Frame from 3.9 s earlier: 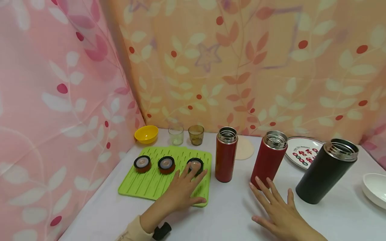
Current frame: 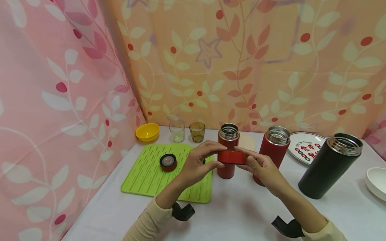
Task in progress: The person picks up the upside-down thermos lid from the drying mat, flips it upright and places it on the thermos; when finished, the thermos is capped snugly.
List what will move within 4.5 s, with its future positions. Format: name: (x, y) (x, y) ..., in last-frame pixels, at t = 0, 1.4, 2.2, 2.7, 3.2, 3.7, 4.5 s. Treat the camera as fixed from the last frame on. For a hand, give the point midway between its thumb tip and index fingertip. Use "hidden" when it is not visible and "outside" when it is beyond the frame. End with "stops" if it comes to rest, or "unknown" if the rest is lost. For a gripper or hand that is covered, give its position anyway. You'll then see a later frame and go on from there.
red thermos lid with steel top: (232, 157) (228, 151) (227, 124) (229, 125) (229, 127) stops
left hand: (225, 158) (223, 151) (222, 124) (225, 124) stops
right hand: (240, 152) (240, 152) (230, 142) stops

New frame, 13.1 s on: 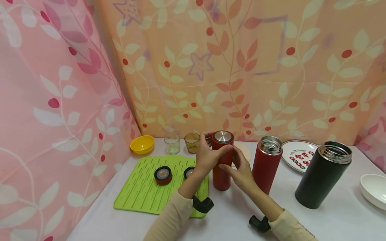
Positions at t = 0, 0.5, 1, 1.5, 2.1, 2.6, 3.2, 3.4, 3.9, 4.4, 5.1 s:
red thermos lid with steel top: (163, 175) (163, 175) (163, 175) (163, 175) (163, 175) (163, 175) (163, 175) (163, 175) (163, 175) (164, 175) (173, 167)
left hand: (222, 138) (219, 136) (221, 138) (221, 139) (221, 138) (220, 139) (214, 138) (201, 142) (166, 161) (160, 174) (171, 168)

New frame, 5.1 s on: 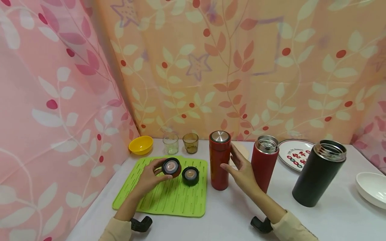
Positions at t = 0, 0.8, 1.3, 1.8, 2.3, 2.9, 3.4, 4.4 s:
red thermos lid with steel top: (171, 167) (218, 160) (221, 160) (227, 158) (231, 155) (233, 147) (258, 139) (268, 137)
left hand: (169, 168) (215, 161) (213, 154) (218, 160) (228, 155) (228, 146) (255, 138) (268, 134)
right hand: (225, 153) (229, 159) (230, 159) (235, 154) (240, 155) (272, 151) (271, 159) (268, 159)

